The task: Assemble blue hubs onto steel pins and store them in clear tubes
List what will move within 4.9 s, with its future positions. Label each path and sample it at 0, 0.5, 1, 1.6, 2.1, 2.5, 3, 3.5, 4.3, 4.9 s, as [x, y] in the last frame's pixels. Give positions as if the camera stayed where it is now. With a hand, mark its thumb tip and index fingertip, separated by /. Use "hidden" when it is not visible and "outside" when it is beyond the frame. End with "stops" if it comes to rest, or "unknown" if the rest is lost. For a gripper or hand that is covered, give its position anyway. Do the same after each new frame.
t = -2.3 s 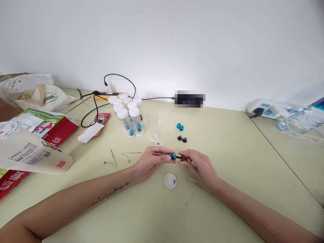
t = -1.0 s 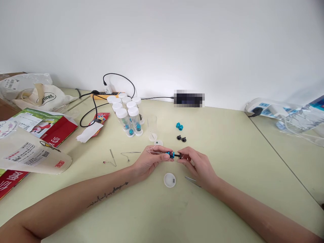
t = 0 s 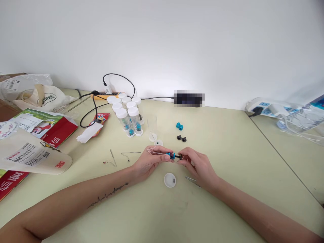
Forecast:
right hand: [181, 158]/[181, 160] [181, 158]/[180, 159] [182, 159]/[183, 163] [184, 158]/[181, 161] [181, 158]/[180, 154] stops

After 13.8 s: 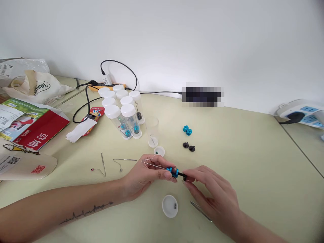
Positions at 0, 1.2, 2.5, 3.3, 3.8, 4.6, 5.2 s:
right hand: [189, 182]/[185, 175] [194, 185]/[186, 179] [187, 184]/[184, 183] [186, 180]/[188, 186] [185, 182]/[186, 186] [189, 176]/[186, 183] [185, 180]/[185, 183]

